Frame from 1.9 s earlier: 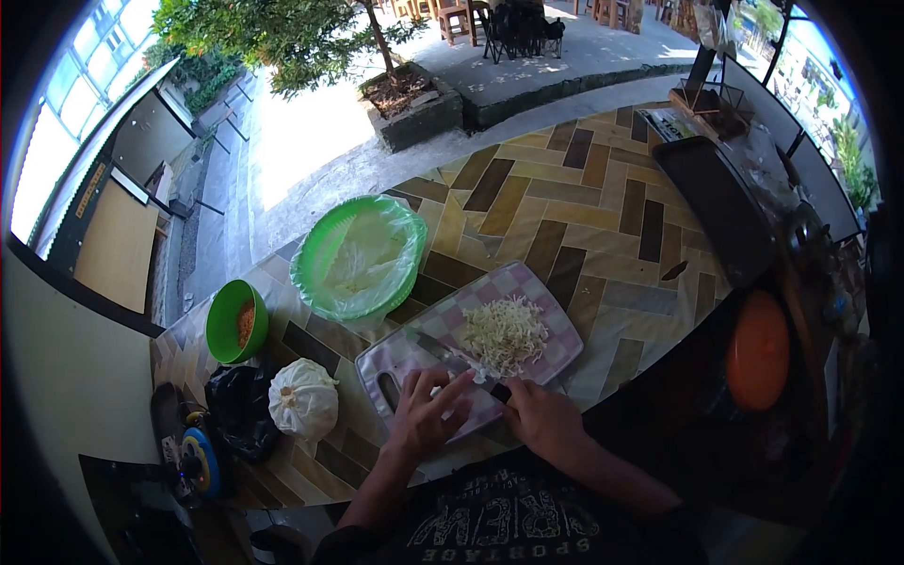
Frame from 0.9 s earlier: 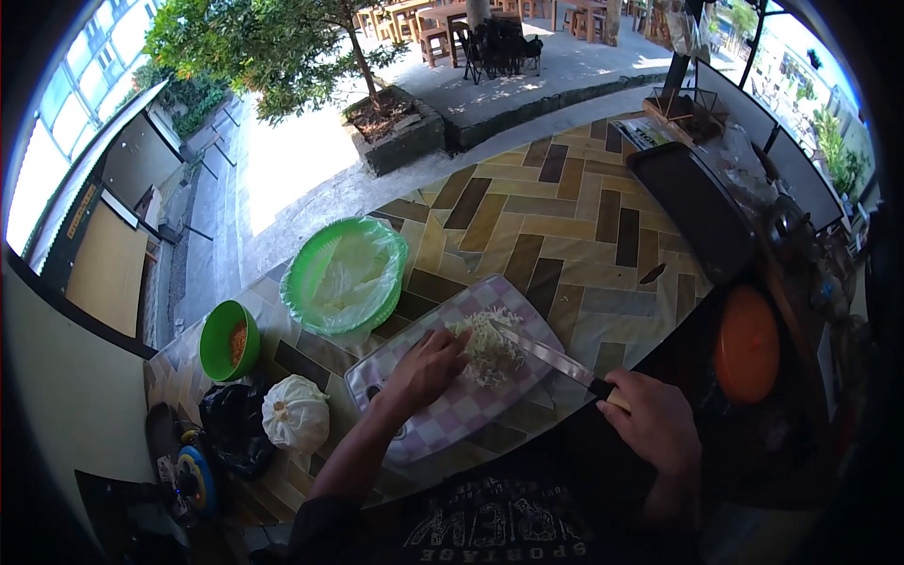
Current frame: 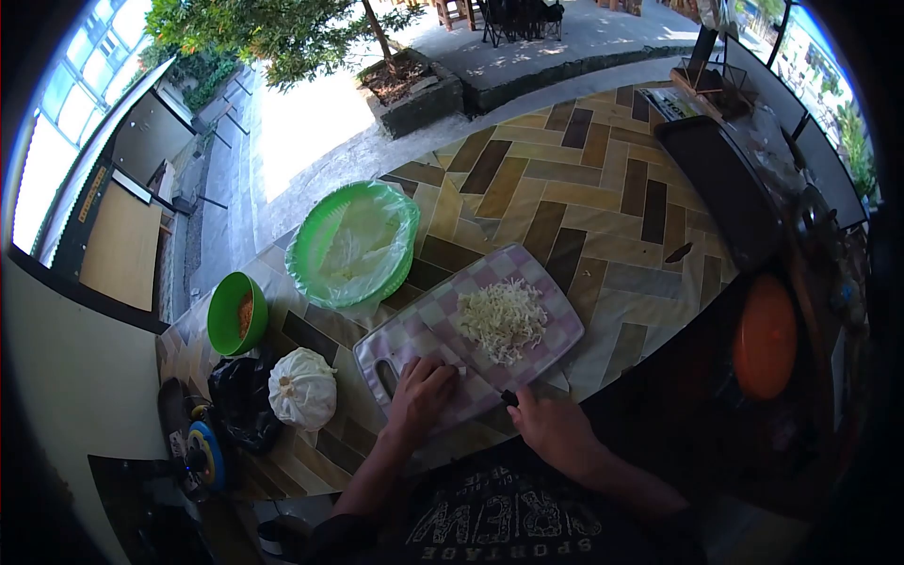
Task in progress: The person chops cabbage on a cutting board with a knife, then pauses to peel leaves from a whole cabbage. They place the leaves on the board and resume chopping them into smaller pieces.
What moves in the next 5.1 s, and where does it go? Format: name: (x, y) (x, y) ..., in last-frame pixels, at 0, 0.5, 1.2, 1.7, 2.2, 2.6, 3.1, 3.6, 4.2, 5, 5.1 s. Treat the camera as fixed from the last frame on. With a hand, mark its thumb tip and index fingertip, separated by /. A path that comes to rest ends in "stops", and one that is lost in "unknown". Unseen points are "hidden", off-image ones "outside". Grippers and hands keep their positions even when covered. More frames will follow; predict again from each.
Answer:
kitchen knife with dark handle: (483, 380) (471, 372) (463, 372) (460, 376) (455, 368) (462, 376) (457, 370) (456, 370) (456, 376) stops
right hand: (511, 413)/(526, 403) (489, 405)/(506, 399) (487, 408)/(504, 402) (491, 413)/(502, 410) (484, 409)/(499, 403) (486, 416)/(501, 410) (492, 417)/(498, 407) (491, 417)/(497, 404) (493, 425)/(496, 411) stops

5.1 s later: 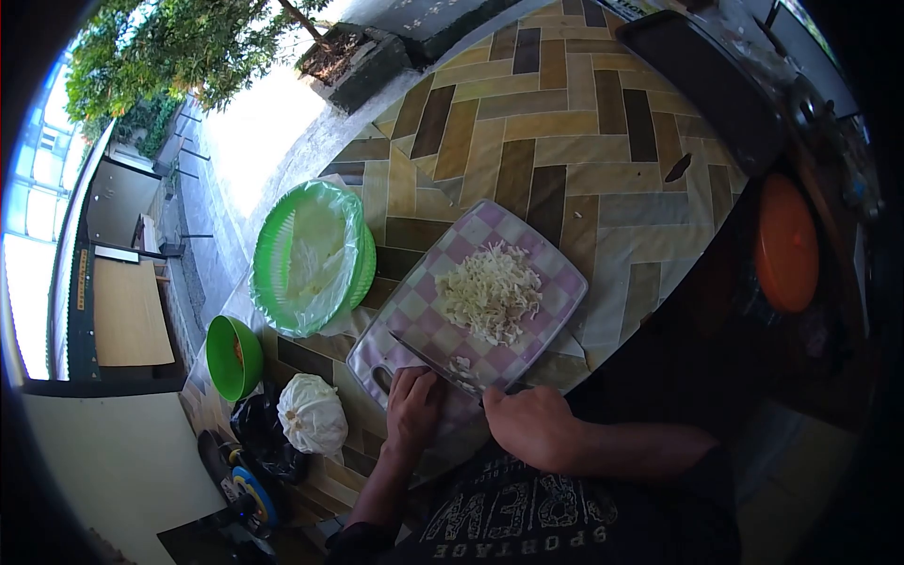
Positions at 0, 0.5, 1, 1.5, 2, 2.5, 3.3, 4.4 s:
kitchen knife with dark handle: (452, 374) (454, 377) (452, 381) (447, 384) (439, 377) (433, 378) (465, 365) (609, 328)
left hand: (439, 384)/(436, 376) (439, 385)/(433, 376) (437, 385)/(431, 379) (435, 386)/(429, 380) (434, 386)/(428, 381) (431, 390)/(425, 383) (437, 389)/(431, 382) (496, 335)/(472, 289)
right hand: (500, 420)/(504, 405) (502, 421)/(504, 406) (499, 420)/(501, 407) (483, 417)/(498, 407) (488, 416)/(492, 403) (488, 416)/(489, 400) (506, 402)/(521, 387) (665, 363)/(680, 341)

